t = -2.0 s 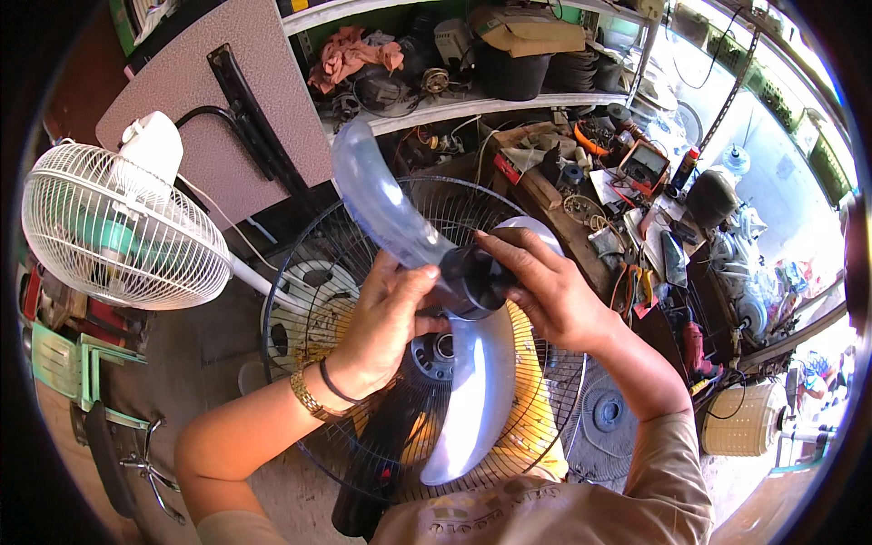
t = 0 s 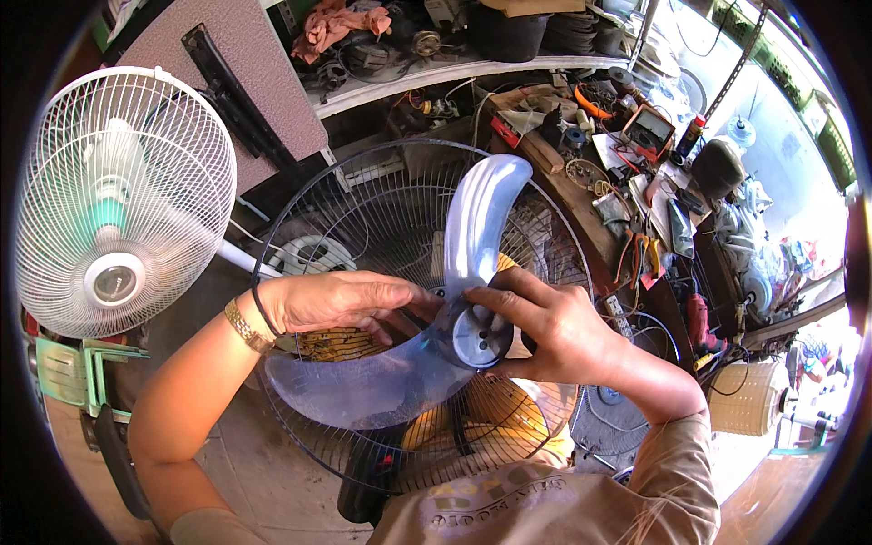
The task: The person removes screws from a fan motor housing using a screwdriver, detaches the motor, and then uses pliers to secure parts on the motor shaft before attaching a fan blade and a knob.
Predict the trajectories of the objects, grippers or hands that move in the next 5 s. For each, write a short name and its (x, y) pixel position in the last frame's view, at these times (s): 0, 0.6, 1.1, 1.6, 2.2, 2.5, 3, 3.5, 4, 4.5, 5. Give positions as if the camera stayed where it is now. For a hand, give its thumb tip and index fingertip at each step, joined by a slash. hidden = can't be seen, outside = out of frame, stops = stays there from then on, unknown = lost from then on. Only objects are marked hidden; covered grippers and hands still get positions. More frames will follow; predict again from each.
black blade knob: hidden hidden hidden hidden (530, 292) (483, 321) (536, 318) (479, 320) (472, 323) stops
left hand: (406, 293)/(433, 309) (403, 256)/(447, 298) (404, 305)/(441, 287) (440, 333)/(436, 296) (452, 327)/(449, 295) (457, 324)/(458, 301) (461, 333)/(468, 299) (461, 339)/(467, 290) (458, 340)/(463, 289) stops
right hand: (505, 366)/(478, 293) (505, 365)/(476, 293) (502, 367)/(468, 294) (488, 363)/(462, 292) (543, 305)/(523, 271) (491, 339)/(487, 313) (528, 299)/(516, 282) (489, 335)/(484, 321) (499, 334)/(492, 308) (497, 346)/(481, 316) (494, 345)/(472, 319)

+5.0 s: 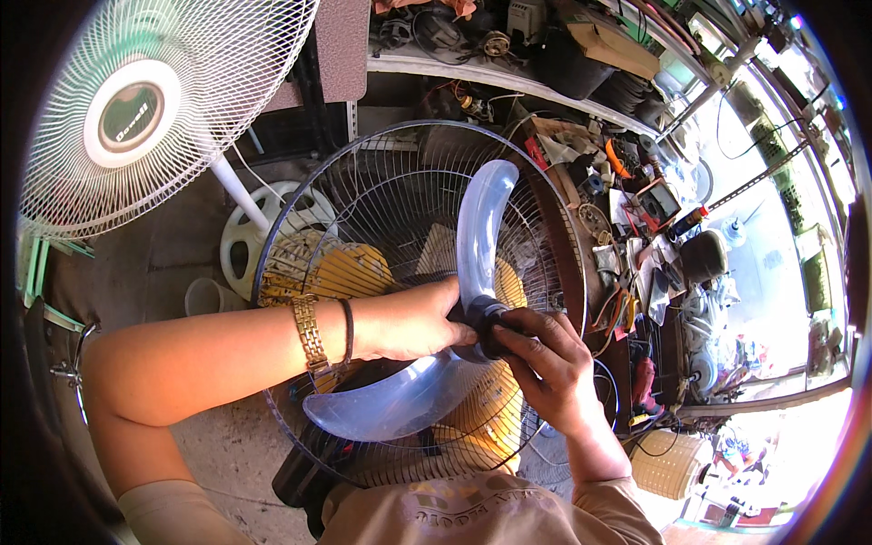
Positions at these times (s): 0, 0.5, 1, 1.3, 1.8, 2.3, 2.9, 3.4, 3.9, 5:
translucent blue fan blade: (481, 330) (481, 330) (484, 330) (483, 330) (483, 331) (481, 331) (482, 329) (479, 328) (473, 324) (462, 322)
black blade knob: (497, 331) (499, 331) (505, 331) (498, 330) (497, 330) (496, 328) (500, 332) (493, 326) (492, 317) (478, 315)
left hand: (472, 339)/(488, 298) (472, 338)/(490, 298) (475, 337)/(490, 306) (472, 338)/(489, 312) (475, 339)/(488, 310) (472, 338)/(489, 308) (471, 339)/(489, 304) (467, 338)/(484, 306) (477, 314)/(486, 299) (463, 292)/(474, 293)
right hand: (512, 355)/(508, 325) (507, 354)/(513, 322) (492, 356)/(516, 322) (512, 361)/(507, 322) (514, 358)/(506, 325) (495, 385)/(494, 362) (491, 384)/(518, 335) (489, 345)/(508, 321) (481, 322)/(510, 312) (467, 338)/(476, 324)

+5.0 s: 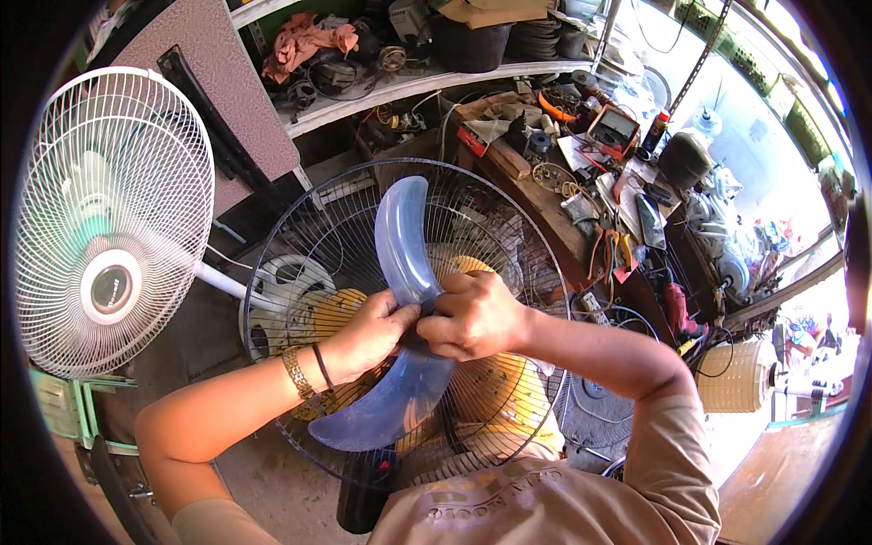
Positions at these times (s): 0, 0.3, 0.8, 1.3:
left hand: (418, 304)/(434, 300) (402, 312)/(414, 302) (407, 309)/(421, 298) (409, 313)/(417, 297)
right hand: (435, 343)/(434, 329) (426, 332)/(429, 309) (429, 334)/(426, 318) (423, 307)/(444, 292)

